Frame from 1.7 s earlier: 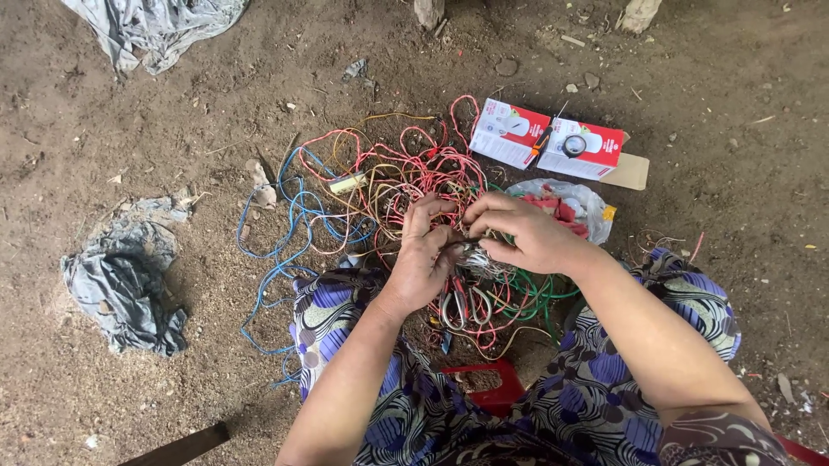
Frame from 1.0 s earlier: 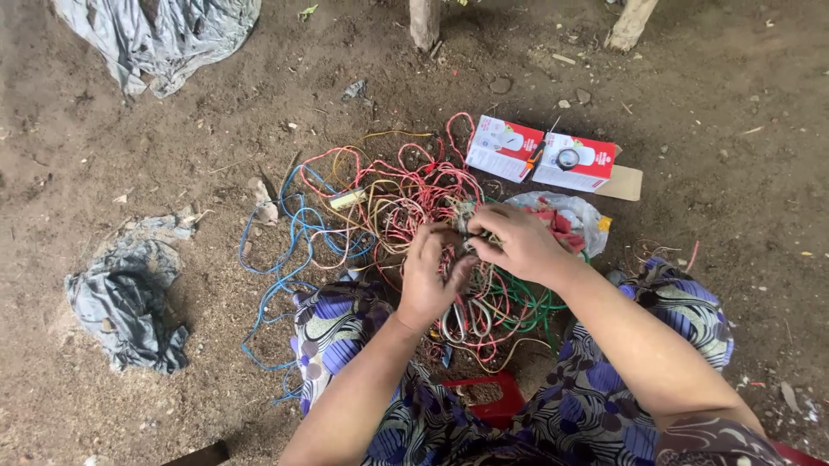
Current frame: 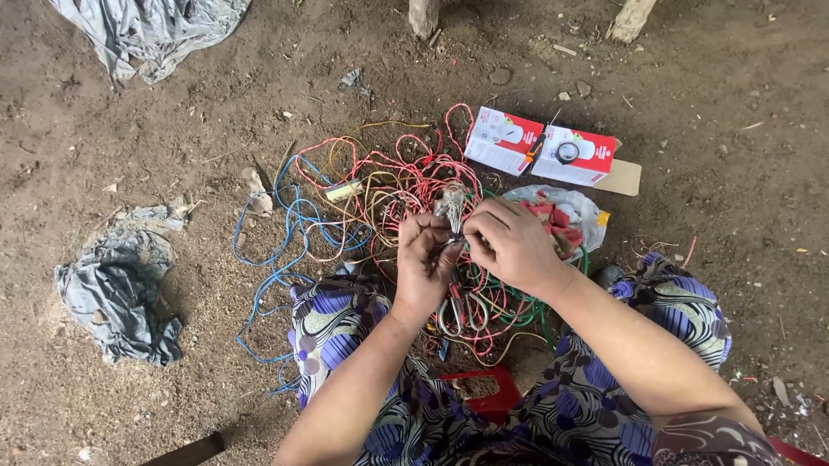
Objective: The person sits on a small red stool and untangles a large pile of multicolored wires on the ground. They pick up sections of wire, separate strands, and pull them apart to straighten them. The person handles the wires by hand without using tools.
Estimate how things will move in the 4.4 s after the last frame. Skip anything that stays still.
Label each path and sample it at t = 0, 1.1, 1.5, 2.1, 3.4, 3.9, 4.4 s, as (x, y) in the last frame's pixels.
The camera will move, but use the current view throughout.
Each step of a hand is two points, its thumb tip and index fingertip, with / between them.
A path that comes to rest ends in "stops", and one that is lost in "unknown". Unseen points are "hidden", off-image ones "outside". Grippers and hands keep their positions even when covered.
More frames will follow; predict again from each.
grey-white wire bundle: (452, 214) (450, 223) (454, 215) (436, 218) (473, 278) (469, 265) (463, 255)
left hand: (461, 242)/(453, 244) (465, 246)/(455, 250) (458, 238)/(450, 243) (465, 246)/(452, 251) (471, 269)/(465, 275) (466, 259)/(466, 259) (466, 258)/(459, 255)
right hand: (471, 226)/(469, 232) (473, 223)/(457, 222) (470, 226)/(466, 225) (470, 233)/(461, 234) (486, 260)/(484, 261) (478, 237)/(485, 244) (469, 243)/(472, 245)

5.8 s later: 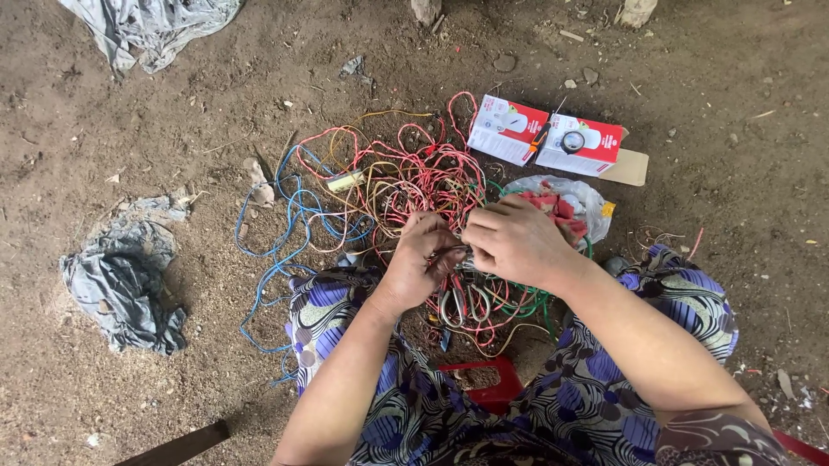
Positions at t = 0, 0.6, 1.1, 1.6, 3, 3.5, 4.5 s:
left hand: (462, 251)/(457, 251) (465, 256)/(458, 256) (470, 261)/(465, 260) (463, 253)/(458, 254) (451, 244)/(453, 250) (451, 242)/(451, 250) (449, 238)/(443, 244)

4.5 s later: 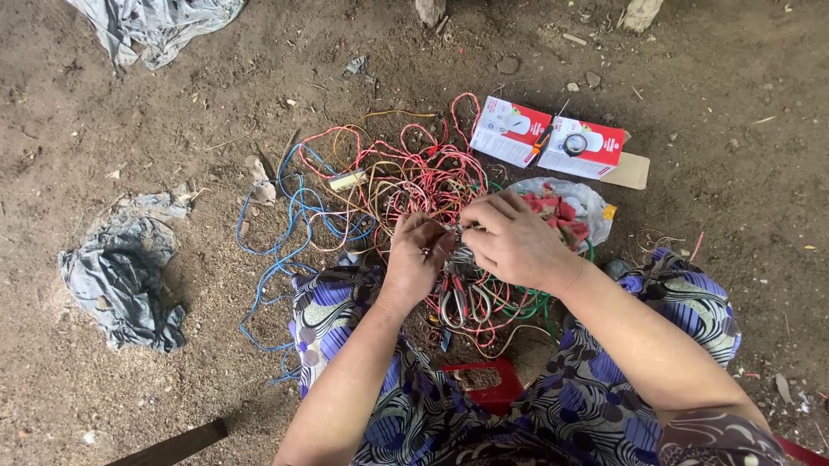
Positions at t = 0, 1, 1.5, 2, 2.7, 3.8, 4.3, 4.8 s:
grey-white wire bundle: (460, 251) (461, 256) (466, 263) (476, 253) (469, 247) (450, 213) (449, 217) (463, 218)
left hand: (452, 238)/(447, 244) (453, 240)/(452, 246) (461, 244)/(458, 246) (469, 252)/(461, 252) (453, 237)/(434, 229) (457, 235)/(447, 236) (464, 243)/(453, 244) (456, 234)/(449, 236)
right hand: (470, 238)/(476, 239) (462, 230)/(465, 228) (469, 231)/(470, 233) (485, 222)/(482, 222) (475, 220)/(469, 218) (466, 223)/(464, 223) (475, 231)/(468, 232) (471, 227)/(467, 224)

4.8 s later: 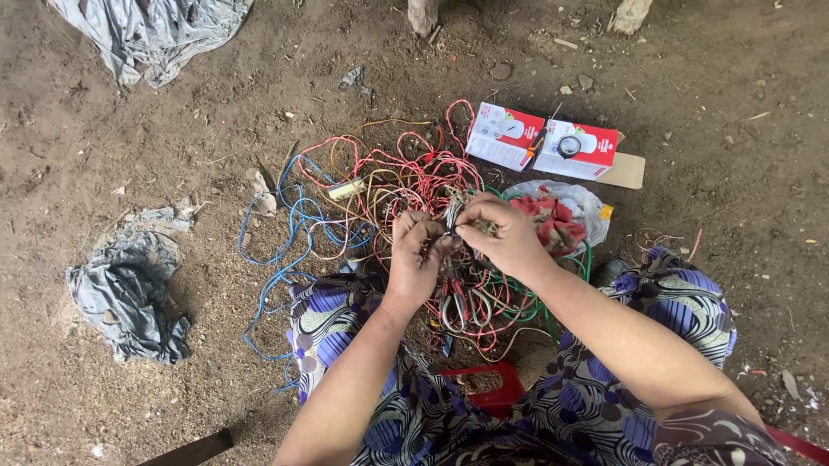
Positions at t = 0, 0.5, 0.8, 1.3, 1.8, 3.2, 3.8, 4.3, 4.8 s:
grey-white wire bundle: (456, 220) (447, 214) (451, 219) (447, 247) (448, 218) (439, 217) (441, 216) (437, 218) (443, 207)
left hand: (450, 236)/(443, 238) (457, 240)/(448, 244) (451, 240)/(445, 246) (447, 232)/(441, 239) (441, 229)/(435, 240) stops

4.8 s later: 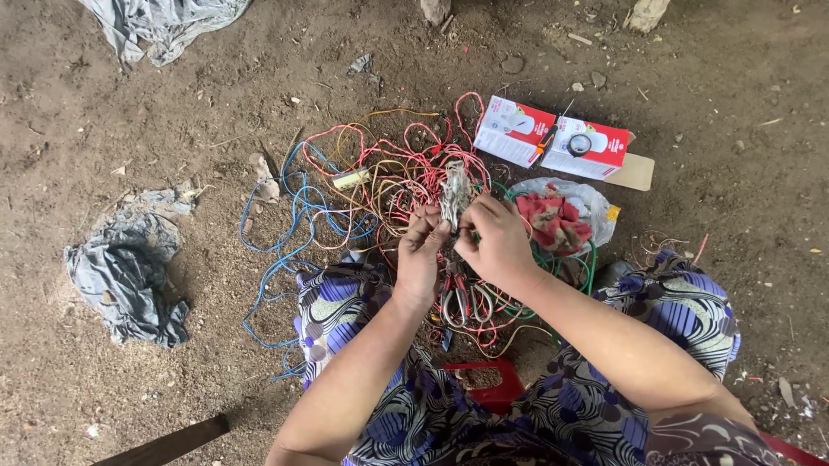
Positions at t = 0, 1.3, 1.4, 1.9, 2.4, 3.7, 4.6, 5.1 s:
grey-white wire bundle: (455, 202) (464, 214) (462, 213) (456, 212) (459, 216) (463, 243) (459, 224) (467, 226)
short black tie strip: (453, 234) (458, 227) (456, 227) (457, 232) (462, 224) (574, 178) (677, 180) (677, 180)
left hand: (448, 221)/(448, 228) (453, 232)/(453, 234) (452, 232)/(452, 232) (459, 233)/(453, 235) (457, 229)/(456, 233) (445, 239)/(449, 235) (441, 221)/(440, 222) (461, 235)/(454, 234)
right hand: (468, 228)/(468, 228) (470, 226)/(471, 228) (469, 225)/(469, 227) (474, 223)/(472, 230) (472, 222)/(472, 221) (567, 180)/(563, 177) (463, 238)/(461, 225) (468, 231)/(475, 238)

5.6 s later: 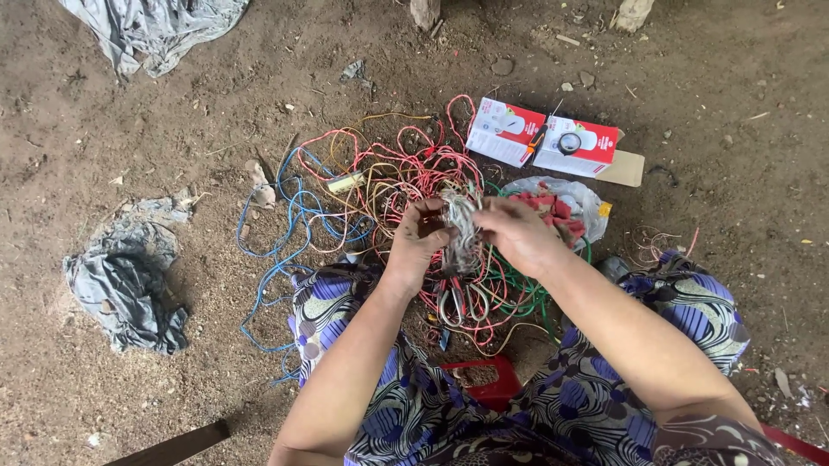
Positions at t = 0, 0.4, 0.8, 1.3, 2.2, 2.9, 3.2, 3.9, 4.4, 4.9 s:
grey-white wire bundle: (460, 230) (463, 212) (476, 215) (467, 240) (456, 227) (453, 229) (454, 230) (469, 209) (464, 210) (451, 246)
left hand: (453, 231)/(438, 207) (429, 217)/(408, 196) (456, 220)/(412, 185) (464, 254)/(461, 215) (418, 217)/(420, 213) (423, 214)/(419, 214) (425, 218)/(422, 222) (464, 257)/(453, 245) (448, 227)/(438, 231) (437, 220)/(441, 236)
right hand: (470, 215)/(474, 217) (489, 193)/(486, 189) (496, 196)/(486, 182) (475, 237)/(474, 227) (490, 200)/(481, 184) (506, 180)/(499, 163) (524, 178)/(512, 161) (496, 208)/(488, 190) (508, 213)/(501, 208) (473, 242)/(454, 213)

